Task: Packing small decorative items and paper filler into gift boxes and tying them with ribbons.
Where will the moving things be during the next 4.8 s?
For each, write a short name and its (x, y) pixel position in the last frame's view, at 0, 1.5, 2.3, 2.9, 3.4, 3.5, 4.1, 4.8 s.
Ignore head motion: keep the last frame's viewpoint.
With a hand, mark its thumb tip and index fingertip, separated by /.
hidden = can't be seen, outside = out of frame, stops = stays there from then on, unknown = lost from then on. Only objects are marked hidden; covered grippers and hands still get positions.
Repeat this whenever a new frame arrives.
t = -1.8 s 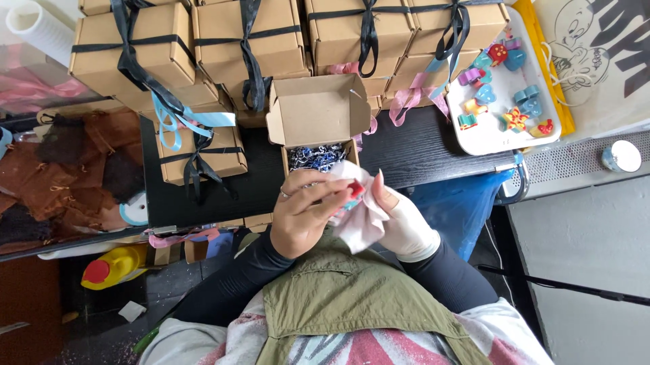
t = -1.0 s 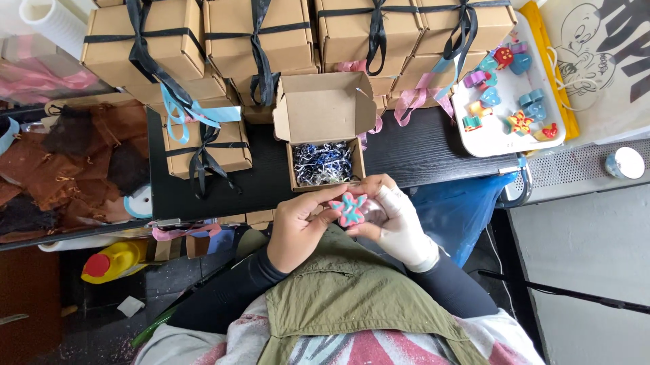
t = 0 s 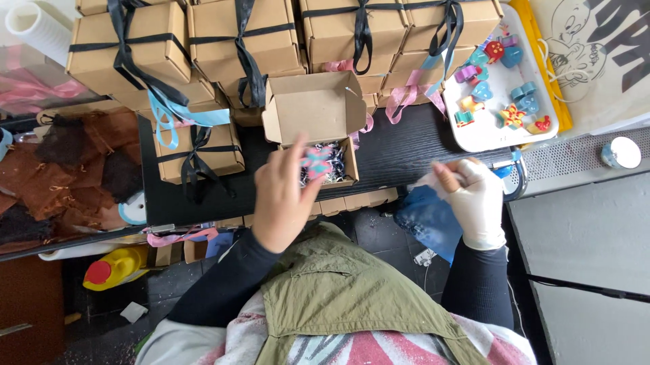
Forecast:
pink and teal flower ornament: (316, 162) (256, 180) stops
red and yellow bird ornament: (540, 125) (367, 209) (325, 205) (315, 219) (337, 226) (341, 223) (346, 239) (250, 206)
white wiping cloth: (432, 181) (398, 208) (337, 183) (342, 224) (354, 222) (346, 226) (344, 254) (541, 86)
left hand: (323, 178)/(306, 144) (334, 221)/(347, 196) (335, 221)/(328, 186) (329, 234)/(329, 192) (346, 237)/(341, 212) (348, 227)/(345, 211) (353, 256)/(353, 222) (267, 208)/(238, 195)
right hand: (437, 168)/(445, 170) (381, 214)/(402, 206) (349, 209)/(355, 187) (360, 223)/(349, 210) (367, 205)/(345, 179) (363, 219)/(338, 189) (353, 227)/(330, 220) (516, 110)/(549, 94)

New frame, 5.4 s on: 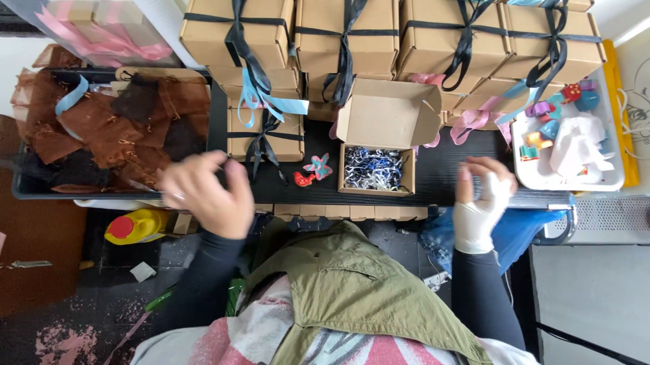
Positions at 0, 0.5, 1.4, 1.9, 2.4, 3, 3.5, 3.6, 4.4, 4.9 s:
brown organza pouch: (186, 99) (186, 99) (191, 101) (198, 99) (391, 250) (355, 241) (379, 262) (386, 269) (321, 246) (290, 213)
black organza pouch: (183, 140) (185, 136) (171, 134) (157, 132) hidden hidden (330, 211) (334, 205) hidden hidden
left hand: (241, 163)/(222, 155) (183, 153)/(185, 145) (185, 100)/(163, 92) (185, 114)/(168, 108) (368, 226)/(368, 225) (361, 217)/(354, 217) (355, 216)/(352, 209) (345, 205)/(351, 192) (334, 270)/(336, 256) (291, 224)/(284, 203)
right hand: (465, 168)/(468, 167) (438, 161)/(439, 162) (430, 160)/(433, 161) (432, 163)/(435, 166) (389, 224)/(390, 204) (424, 252)/(422, 241) (396, 258)/(415, 250) (398, 257)/(413, 247) (336, 223)/(339, 205) (320, 179)/(312, 153)

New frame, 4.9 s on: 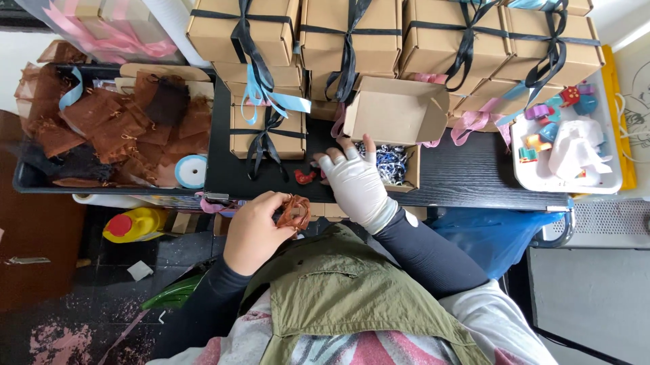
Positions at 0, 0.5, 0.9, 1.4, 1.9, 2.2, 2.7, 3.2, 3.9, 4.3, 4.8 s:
pink and teal flower ornament: (320, 165) (347, 212) (369, 223) (384, 215) (409, 219) (394, 219) (383, 230) (402, 227) (394, 228) (383, 227) (381, 220)
brown organza pouch: (295, 213) (315, 211) (345, 218) (359, 216) (364, 223) (364, 220) (366, 225) (368, 221) (369, 222) (371, 228) (376, 226)
left hand: (296, 224)/(289, 203) (314, 214)/(310, 195) (351, 226)/(353, 201) (374, 237)/(374, 201) (364, 245)/(378, 211) (368, 239)/(377, 201) (368, 242)/(383, 206) (370, 228)/(381, 197) (372, 243)/(385, 209) (377, 249)/(382, 219) (392, 250)/(391, 215)
right hand: (325, 180)/(318, 154) (352, 224)/(343, 194) (369, 244)/(366, 209) (384, 238)/(392, 220) (396, 247)/(417, 227) (392, 236)/(410, 235) (389, 254)/(391, 237) (403, 260)/(431, 225) (387, 256)/(410, 236) (387, 253)/(390, 234) (388, 239)/(399, 234)

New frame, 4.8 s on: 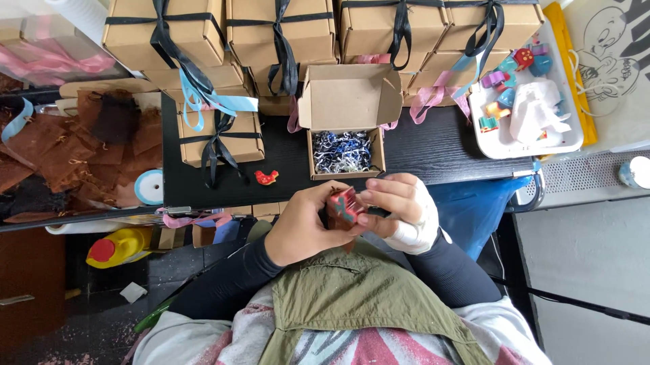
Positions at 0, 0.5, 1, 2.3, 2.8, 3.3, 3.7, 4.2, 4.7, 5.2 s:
pink and teal flower ornament: (343, 207) (351, 213) (352, 241) (344, 241) (363, 226) (375, 212) (365, 211) (375, 172) (359, 164) (363, 163)
brown organza pouch: (340, 214) (352, 227) (354, 246) (349, 234) (365, 225) (378, 207) (367, 208) (373, 170) (361, 162) (368, 160)
open cardboard box with paper filler: (347, 129) (347, 129) (347, 129) (347, 129) (347, 129) (347, 129) (347, 129) (347, 129) (355, 137) (359, 137)
left hand: (360, 235)/(354, 200) (362, 252)/(360, 212) (337, 214)/(369, 215) (332, 197)/(350, 199) (333, 193)/(353, 194) (377, 249)/(379, 195) (358, 224)/(368, 202) (355, 203)/(346, 175) (341, 188)/(338, 180) (342, 183)/(340, 175)
right hand: (354, 225)/(361, 218) (361, 226)/(368, 217) (367, 253)/(373, 230) (382, 245)/(392, 241) (424, 243)/(427, 237) (425, 196)/(437, 190) (402, 196)/(404, 174) (385, 162)/(388, 156) (364, 153)/(369, 147) (362, 164)/(382, 140)

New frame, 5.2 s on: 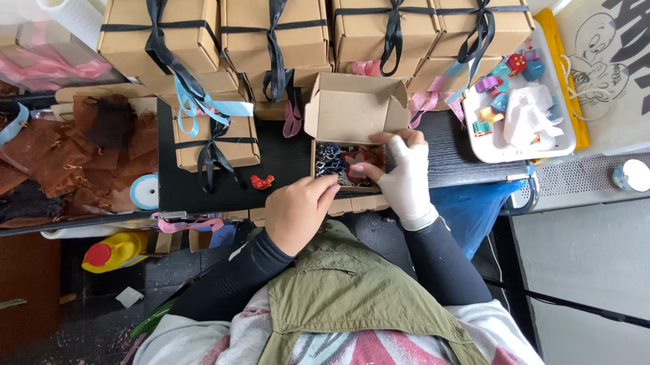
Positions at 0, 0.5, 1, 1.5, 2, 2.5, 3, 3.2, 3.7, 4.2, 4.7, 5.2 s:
red and yellow bird ornament: (262, 181) (262, 181) (262, 181) (262, 181) (267, 177) (327, 209) (365, 205) (368, 234) (357, 231) (371, 244) (368, 239) (359, 260)
black organza pouch: hidden hidden hidden hidden hidden hidden (316, 209) (322, 208) (321, 228) (330, 258) (339, 251) (321, 249)
left hand: (337, 187)/(334, 178) (365, 176)/(368, 153) (335, 186)/(320, 149) (288, 194)/(259, 163) (276, 183)/(261, 168) (332, 218)/(325, 200) (336, 213)/(315, 156) (334, 211)/(306, 142) (332, 251)/(312, 146) (341, 237)/(344, 215) (338, 225)/(329, 215) (326, 223)/(323, 215)
right hand: (357, 167)/(376, 143) (364, 189)/(383, 158) (363, 195)/(387, 161) (371, 189)/(393, 158) (380, 192)/(393, 179) (341, 223)/(342, 191) (372, 207)/(366, 202) (382, 233)/(374, 228) (373, 234)/(362, 231) (386, 242)/(375, 237) (385, 234)/(373, 232) (373, 251)/(363, 250)

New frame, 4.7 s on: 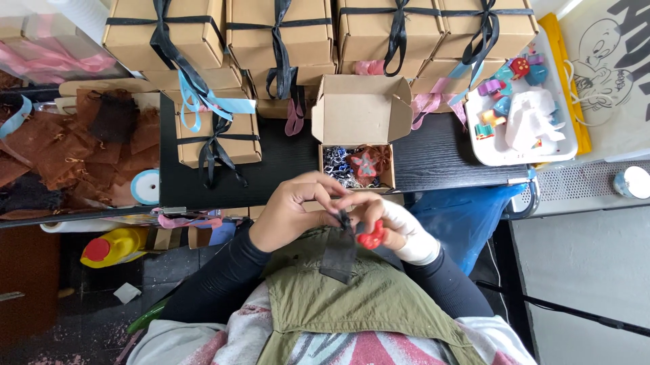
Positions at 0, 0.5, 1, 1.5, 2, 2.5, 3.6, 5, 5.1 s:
red and yellow bird ornament: (371, 236) (361, 257) (367, 230) (368, 233) (354, 228) (332, 222) (324, 215) stops
black organza pouch: (339, 248) (321, 246) (334, 223) (336, 222) (340, 222) (337, 226) (335, 205) (331, 205) (329, 202)
left hand: (339, 222)/(330, 212) (327, 220)/(324, 212) (311, 220)/(336, 175) (334, 241)/(342, 210) (337, 233)/(345, 205) (345, 249)/(349, 210) (329, 191)/(342, 190) (329, 191)/(325, 181) (329, 190)/(321, 178)
right hand: (387, 232)/(374, 230) (374, 249)/(363, 248) (379, 238)/(371, 228) (378, 245)/(371, 233) (358, 245)/(359, 224) (349, 242)/(349, 224) (347, 215)/(351, 202) (352, 206)/(360, 204) (352, 206)/(362, 202)

